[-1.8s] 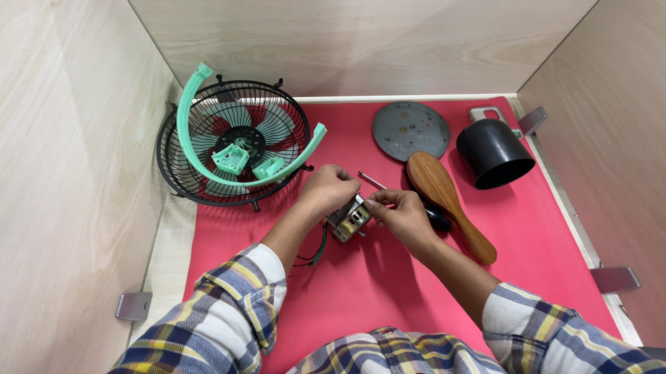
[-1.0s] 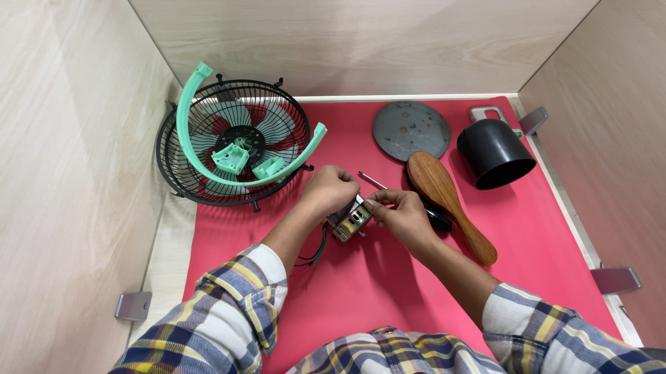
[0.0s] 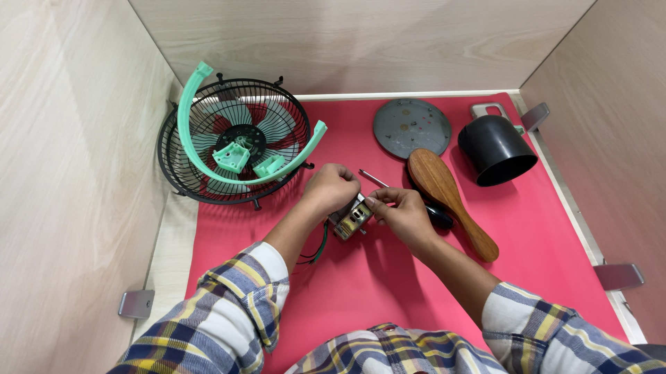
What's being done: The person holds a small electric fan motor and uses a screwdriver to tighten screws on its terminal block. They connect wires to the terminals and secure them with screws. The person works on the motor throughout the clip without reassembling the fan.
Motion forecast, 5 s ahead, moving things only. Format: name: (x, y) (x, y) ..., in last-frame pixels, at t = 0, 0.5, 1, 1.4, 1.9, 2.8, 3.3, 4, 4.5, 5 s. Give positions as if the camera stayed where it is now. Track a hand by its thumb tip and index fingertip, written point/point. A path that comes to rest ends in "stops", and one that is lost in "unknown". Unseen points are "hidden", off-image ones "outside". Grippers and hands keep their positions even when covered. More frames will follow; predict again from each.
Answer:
right hand: (366, 200)/(365, 202) (366, 200)/(364, 202) (366, 200)/(364, 204) (366, 199)/(365, 203) (367, 200)/(366, 204) (367, 201)/(365, 205) (367, 201)/(365, 206) (368, 201)/(366, 205) (368, 202)/(367, 207) (420, 198)/(420, 192)

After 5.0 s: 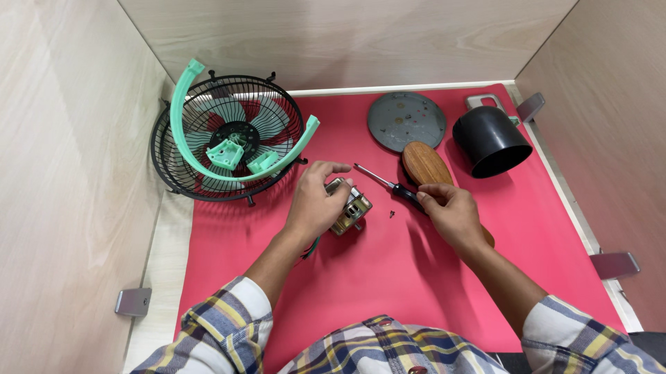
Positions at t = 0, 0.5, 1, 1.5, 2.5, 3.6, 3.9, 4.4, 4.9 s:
black-handled screwdriver: (400, 190) (400, 190) (413, 183) (411, 186) (374, 173) stops
left hand: (349, 182)/(348, 168) (364, 204)/(349, 175) (369, 218)/(355, 176) (369, 218)/(355, 180) (373, 192)/(368, 175) (378, 186)/(377, 190) (382, 181)/(375, 194) (383, 179)/(375, 186) (386, 180)/(376, 199)
right hand: (420, 192)/(420, 187) (433, 219)/(441, 192) (437, 226)/(454, 194) (440, 228)/(444, 205) (439, 195)/(436, 191) (397, 191)/(391, 187) stops

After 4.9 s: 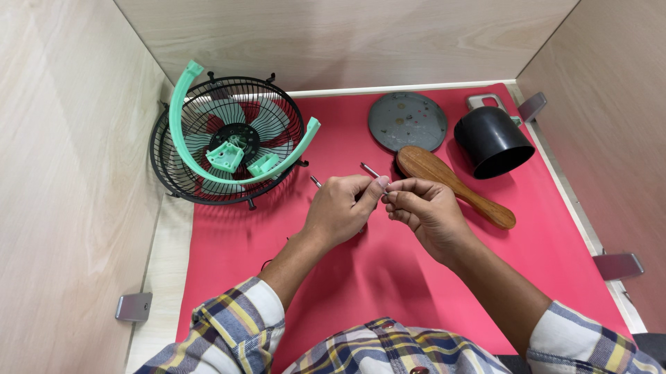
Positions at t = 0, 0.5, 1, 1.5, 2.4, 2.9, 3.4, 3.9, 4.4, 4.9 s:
left hand: (385, 180)/(375, 199) (384, 180)/(373, 202) (383, 179)/(373, 203) (384, 179)/(372, 204) (380, 181)/(376, 193) (380, 185)/(377, 189) (382, 183)/(375, 188) (379, 177)/(372, 202) (379, 178)/(377, 198) (375, 176)/(366, 210)

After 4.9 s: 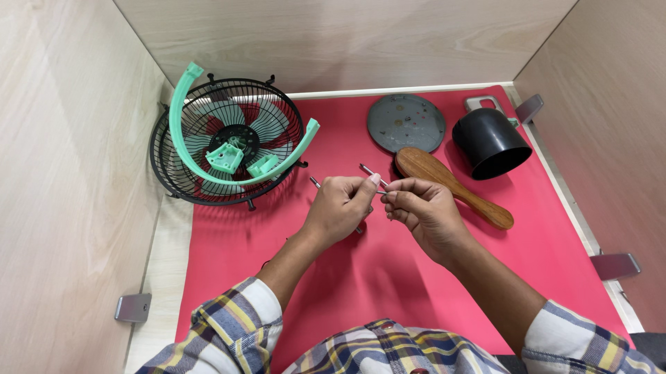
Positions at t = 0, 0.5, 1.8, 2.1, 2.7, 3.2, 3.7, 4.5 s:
small metal fan motor: hidden hidden (357, 207) (350, 200) (342, 209) (339, 214) stops
thin metal bolt: (381, 192) (382, 180) (382, 204) (385, 204) (384, 203) (360, 208) stops
left hand: (375, 177)/(365, 211) (373, 174)/(374, 187) (373, 240)/(342, 174) (360, 222)/(334, 168) (346, 236)/(325, 189) (339, 243)/(335, 190) (343, 244)/(345, 196) (355, 243)/(350, 195)
right hand: (394, 194)/(390, 189) (399, 193)/(387, 190) (384, 205)/(385, 207) (388, 206)/(386, 207) (385, 205)/(385, 206) (365, 211)/(360, 214) (362, 212)/(362, 214) (365, 212)/(366, 206)

